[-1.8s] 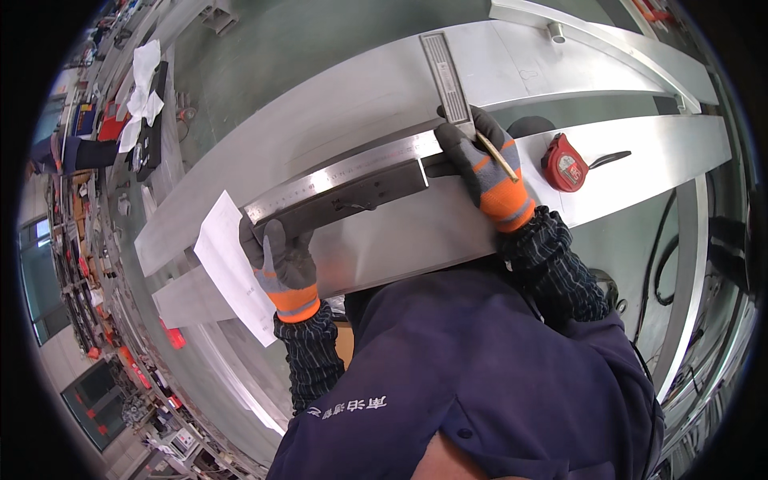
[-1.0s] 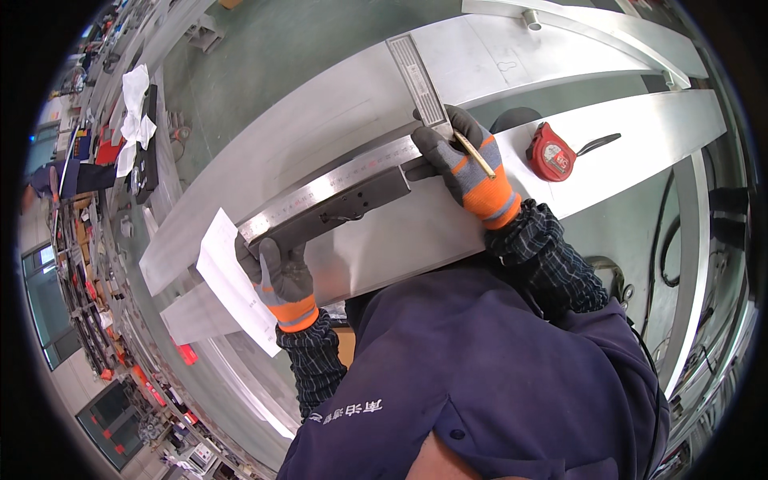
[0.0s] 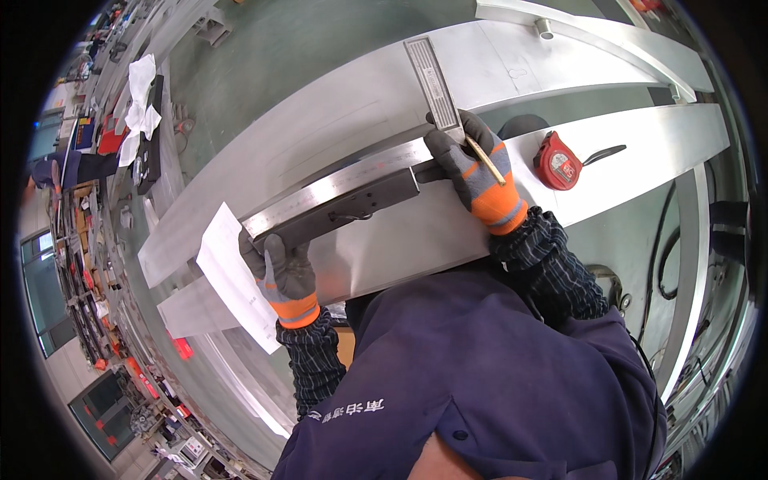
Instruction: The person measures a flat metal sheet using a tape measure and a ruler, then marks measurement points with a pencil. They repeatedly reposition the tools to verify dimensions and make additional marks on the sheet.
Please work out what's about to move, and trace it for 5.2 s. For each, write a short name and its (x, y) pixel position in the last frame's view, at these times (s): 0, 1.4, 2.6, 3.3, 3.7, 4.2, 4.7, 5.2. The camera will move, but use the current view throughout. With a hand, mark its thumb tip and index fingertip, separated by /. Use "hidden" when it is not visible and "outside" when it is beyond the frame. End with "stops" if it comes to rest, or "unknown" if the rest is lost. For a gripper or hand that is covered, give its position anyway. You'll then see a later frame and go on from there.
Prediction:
steel try square: (372, 168) (430, 87) (371, 106) (276, 191) (297, 185) (280, 163) (304, 157) (302, 159)
black lock panel with cable: (341, 210) (166, 226) (172, 219) stops
wooden pencil: (482, 157) (555, 120) (495, 130) (469, 119) (398, 136) (399, 110) (407, 150) (382, 161)
left hand: (266, 243)/(242, 223) (164, 250)/(162, 250) (340, 175)/(338, 148) (246, 230)/(252, 216) (273, 210)/(273, 184) (259, 193)/(249, 173) (259, 199)/(249, 176) (258, 205)/(249, 181)
right hand: (433, 135)/(427, 119) (497, 116)/(505, 75) (433, 121)/(427, 106) (428, 136)/(437, 77) (382, 161)/(364, 128) (383, 126)/(373, 97) (402, 165)/(375, 132) (385, 188)/(354, 141)

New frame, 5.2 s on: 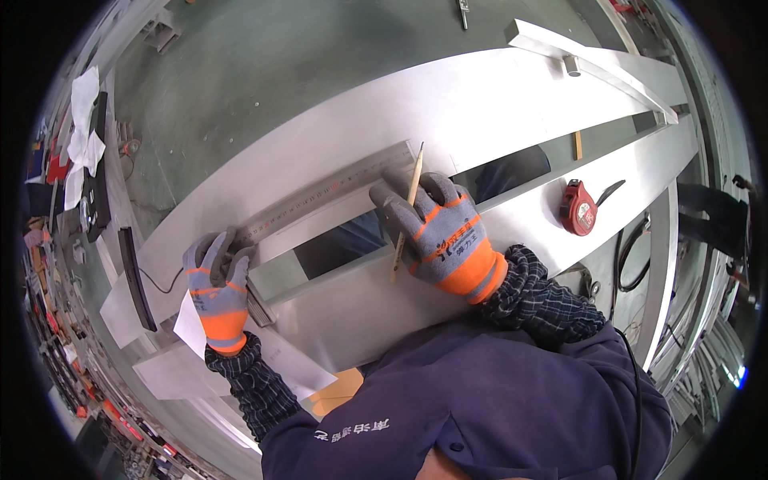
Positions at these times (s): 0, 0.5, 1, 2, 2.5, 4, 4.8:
wooden pencil: (408, 210) (404, 210) (398, 210) (405, 209) (427, 204) (329, 268) (330, 267)
left hand: (243, 261)/(228, 233) (238, 259)/(229, 232) (238, 257)/(228, 230) (243, 254)/(233, 229) (255, 246)/(248, 226) (266, 240)/(257, 224) (266, 240)/(257, 224)
right hand: (408, 239)/(376, 188) (406, 237)/(377, 194) (401, 235)/(378, 196) (407, 232)/(384, 191) (419, 215)/(393, 184) (309, 257)/(281, 253) (313, 258)/(283, 254)

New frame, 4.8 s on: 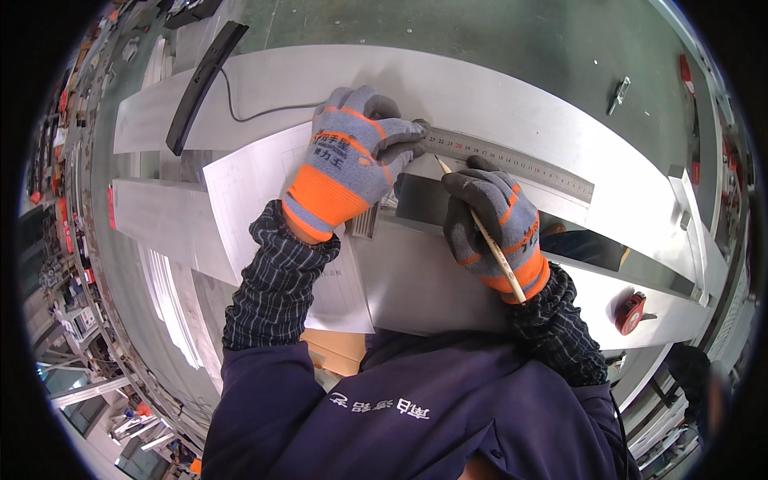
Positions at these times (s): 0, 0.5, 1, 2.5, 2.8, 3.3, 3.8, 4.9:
steel try square: (462, 146) (461, 146) (460, 146) (459, 145) (462, 146) (452, 133) (405, 126) (381, 114)
wooden pencil: (482, 228) (481, 226) (479, 226) (478, 224) (511, 243) (567, 299) (596, 322) (549, 257)
left hand: (408, 152)/(414, 130) (409, 153)/(413, 130) (409, 153)/(415, 130) (409, 152)/(414, 131) (411, 151)/(416, 129) (390, 157)/(347, 92) (378, 204)/(385, 176) (331, 188)/(340, 155)
right hand: (461, 206)/(449, 181) (457, 206)/(448, 179) (457, 204)/(448, 182) (459, 202)/(448, 182) (485, 217)/(479, 201) (560, 271)/(559, 256) (591, 298)/(597, 283) (533, 234)/(529, 216)

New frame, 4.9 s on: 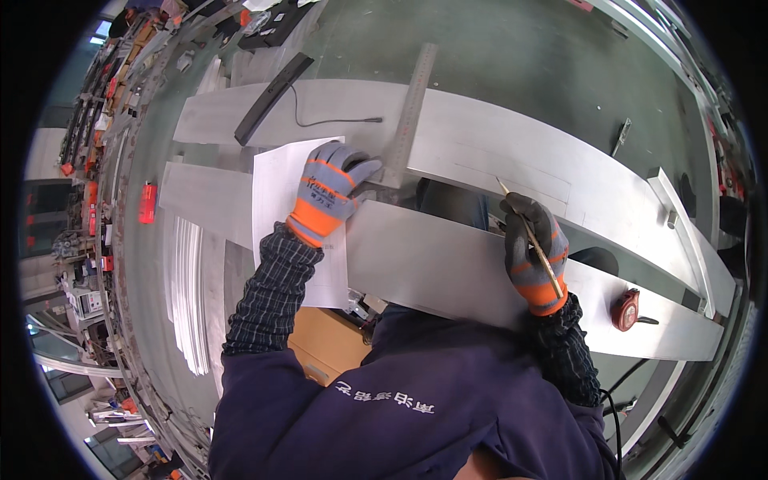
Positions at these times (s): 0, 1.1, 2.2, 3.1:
steel try square: (406, 134) (436, 140) stops
wooden pencil: (532, 236) (491, 225) (484, 181) (520, 196)
left hand: (363, 188)/(372, 161) (386, 191)/(413, 170) (397, 191)/(420, 172) (394, 190)/(419, 170)
right hand: (517, 219)/(511, 202) (482, 209)/(473, 182) (463, 174)/(461, 153) (486, 180)/(482, 165)

